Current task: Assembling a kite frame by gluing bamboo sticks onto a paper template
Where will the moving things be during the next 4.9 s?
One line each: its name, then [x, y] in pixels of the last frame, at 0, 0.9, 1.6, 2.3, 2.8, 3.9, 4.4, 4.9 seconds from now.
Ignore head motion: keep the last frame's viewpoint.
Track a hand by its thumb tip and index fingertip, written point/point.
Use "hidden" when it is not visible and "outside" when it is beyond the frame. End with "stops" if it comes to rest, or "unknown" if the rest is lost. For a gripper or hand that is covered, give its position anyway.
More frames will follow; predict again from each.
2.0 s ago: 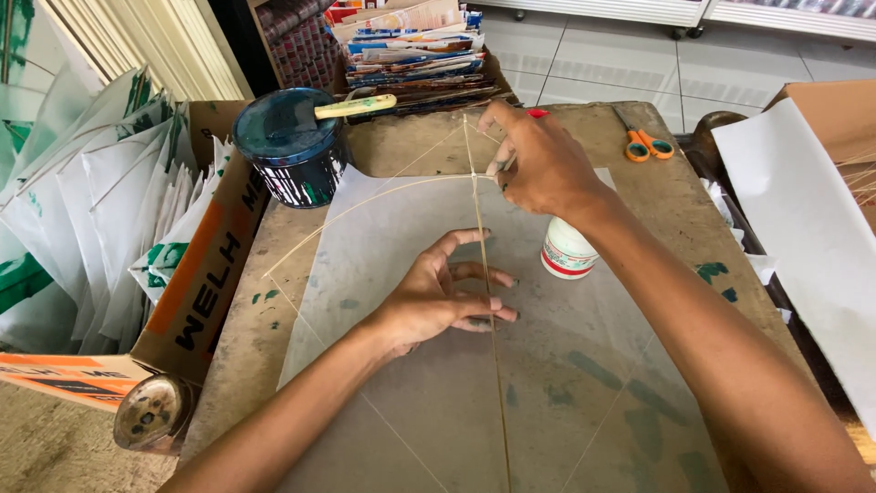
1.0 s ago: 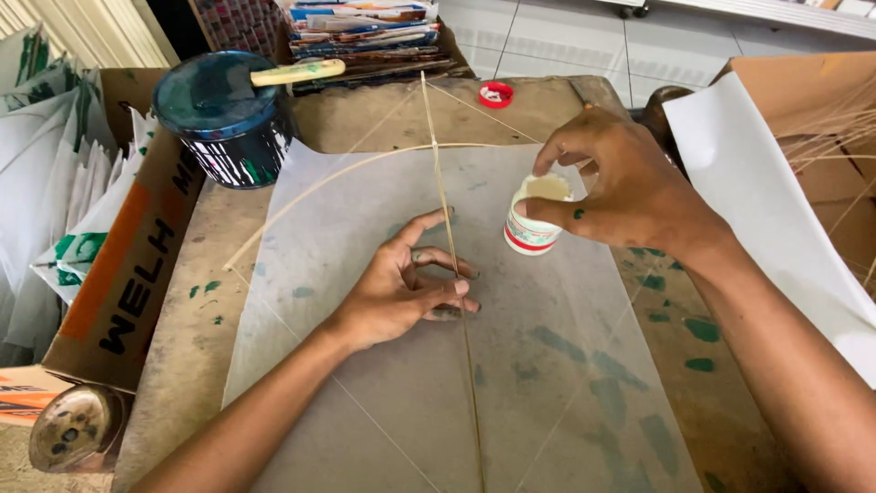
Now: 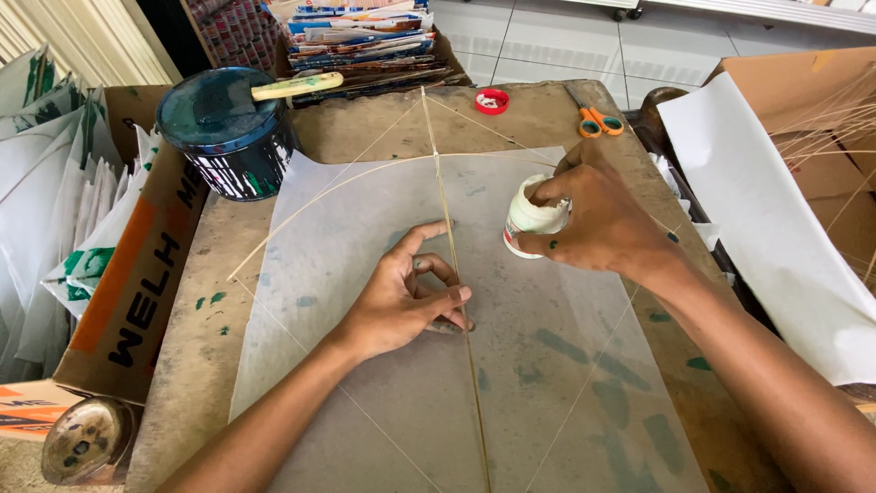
white glue jar with red-striped label: [535, 218] [529, 218] [528, 217] [512, 237] stops
left hand: [466, 294]/[454, 230] [465, 294]/[453, 232] [462, 293]/[452, 229] [466, 289]/[454, 229] [459, 294]/[451, 228] [460, 295]/[450, 226] [460, 290]/[454, 236] [460, 288]/[453, 248]
right hand: [515, 245]/[530, 218] [508, 242]/[529, 230] [509, 246]/[526, 223] [491, 195]/[444, 190] [476, 201]/[442, 194] [483, 195]/[441, 189] [485, 197]/[442, 198] [486, 204]/[445, 215]

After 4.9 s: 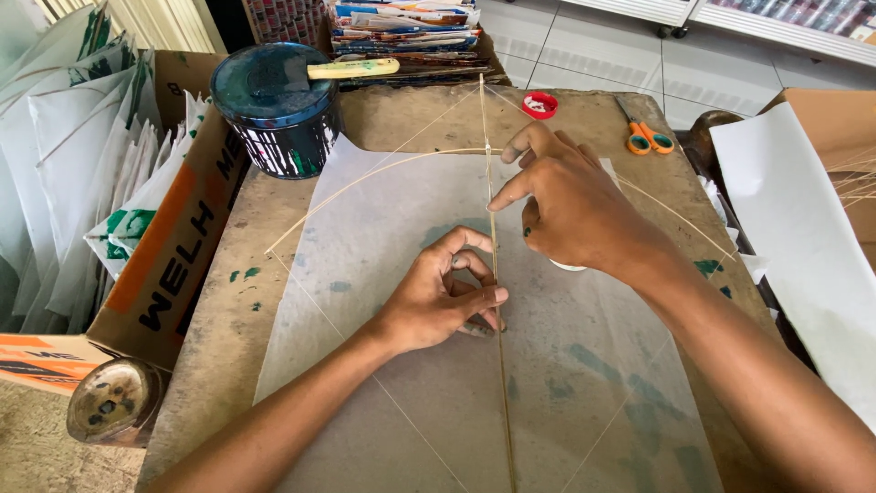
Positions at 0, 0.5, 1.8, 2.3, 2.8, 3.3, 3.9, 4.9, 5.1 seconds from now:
right hand: [539, 212]/[495, 218] [541, 196]/[495, 179] [544, 197]/[495, 196] [547, 209]/[505, 226] [539, 213]/[507, 216] [539, 202]/[487, 166] [545, 206]/[496, 196] [537, 227]/[501, 234] [538, 217]/[500, 217]

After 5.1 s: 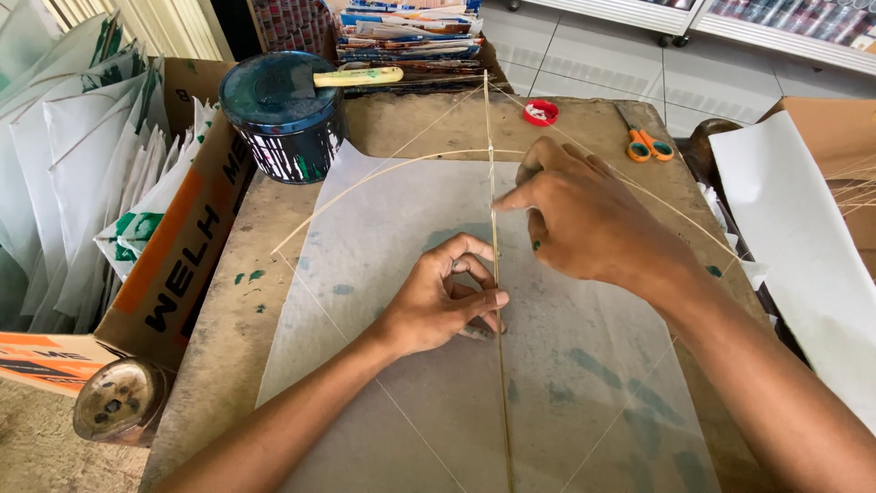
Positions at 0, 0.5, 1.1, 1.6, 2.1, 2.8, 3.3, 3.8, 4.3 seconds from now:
left hand: [504, 300]/[499, 262] [498, 286]/[494, 256] [501, 280]/[493, 247] stops
right hand: [538, 222]/[500, 222] [518, 227]/[494, 201] [523, 214]/[490, 185] [533, 196]/[479, 161] [535, 218]/[493, 203] [542, 249]/[494, 229] [535, 239]/[493, 229] [528, 223]/[490, 179] [532, 245]/[499, 245]

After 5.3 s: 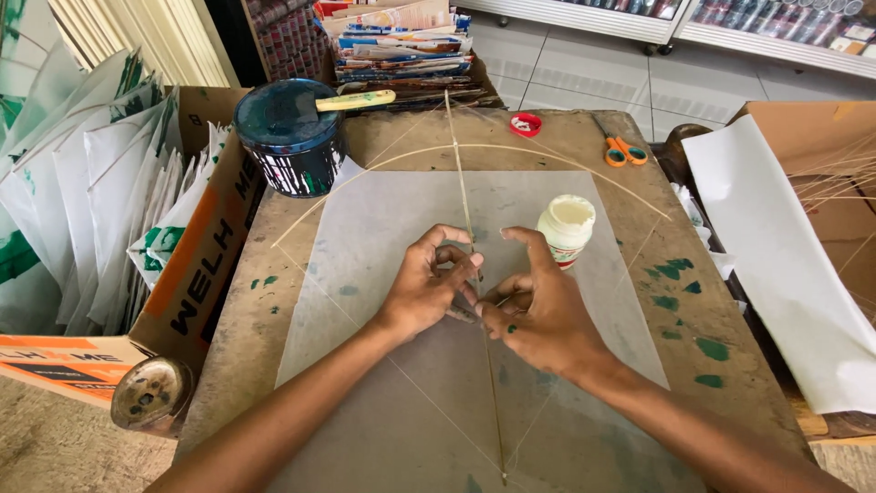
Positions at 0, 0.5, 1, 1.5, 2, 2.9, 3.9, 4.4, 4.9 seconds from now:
bamboo kite frame with string: [471, 244] [479, 229] [483, 221] [485, 228] [486, 226] [479, 223] stops
white glue jar with red-striped label: [564, 230] [564, 230] [564, 230] [564, 230] [574, 229] [546, 217] stops
left hand: [475, 255]/[470, 243] [478, 274]/[482, 246] [482, 267]/[483, 237] [487, 278]/[486, 244] [487, 282]/[487, 243] [489, 274]/[480, 248] stops
right hand: [485, 313]/[503, 236] [490, 289]/[511, 230] [520, 251]/[527, 225] [548, 243]/[565, 219] [542, 253]/[555, 233] [535, 220]/[513, 195] [504, 221]/[478, 205] [501, 220]/[472, 193] [505, 246]/[475, 226]

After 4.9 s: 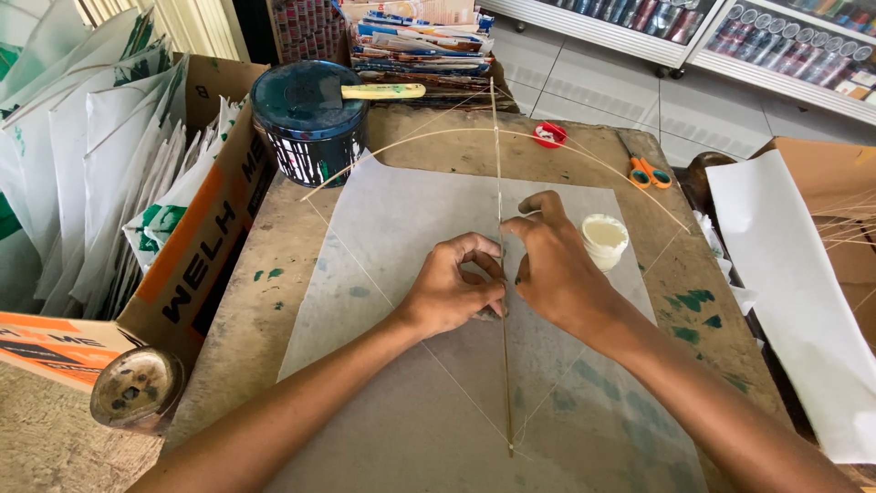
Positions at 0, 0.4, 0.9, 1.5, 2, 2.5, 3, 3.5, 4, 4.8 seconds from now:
right hand: [532, 264]/[501, 239] [530, 247]/[499, 226] [540, 227]/[495, 184] [553, 261]/[509, 242] [540, 229]/[502, 195] [541, 264]/[508, 249] [538, 256]/[505, 246] [537, 255]/[504, 237] [540, 236]/[505, 198] [532, 216]/[510, 189]

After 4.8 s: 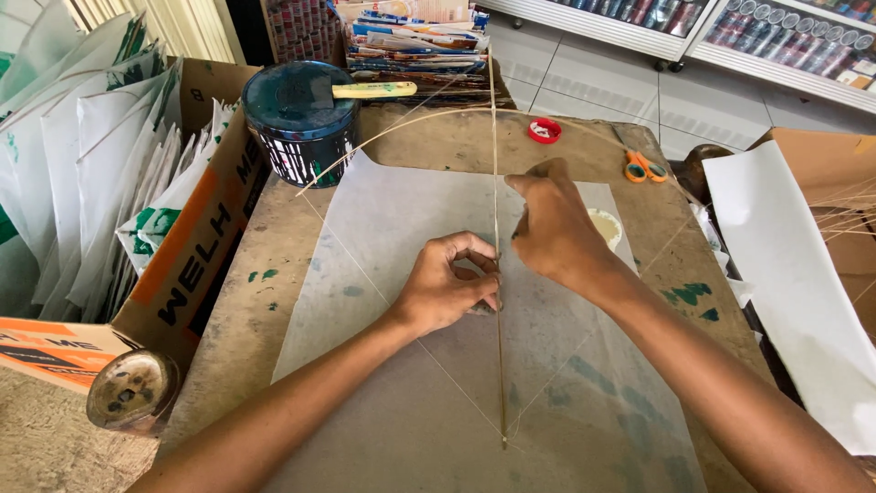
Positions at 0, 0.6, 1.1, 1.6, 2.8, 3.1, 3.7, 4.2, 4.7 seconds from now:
bamboo kite frame with string: [495, 216] [495, 219] [496, 220] [501, 222] [520, 184] [516, 181] [518, 181] [513, 187] [513, 188]
white glue jar with red-striped label: [601, 234] [601, 234] [601, 234] [601, 234] [601, 234] [601, 234] [601, 234] [586, 250] [578, 247]
left hand: [503, 281]/[496, 260] [504, 280]/[498, 263] [503, 275]/[499, 254] [499, 263]/[504, 244] [507, 273]/[514, 255] [512, 313]/[508, 283] [500, 308]/[505, 288] stops
right hand: [525, 212]/[503, 185] [534, 271]/[502, 229] [523, 275]/[526, 207] [514, 300]/[536, 237] [519, 271]/[555, 219] [516, 261]/[547, 213] [534, 265]/[553, 218] [560, 273]/[583, 239] [553, 272]/[570, 252]

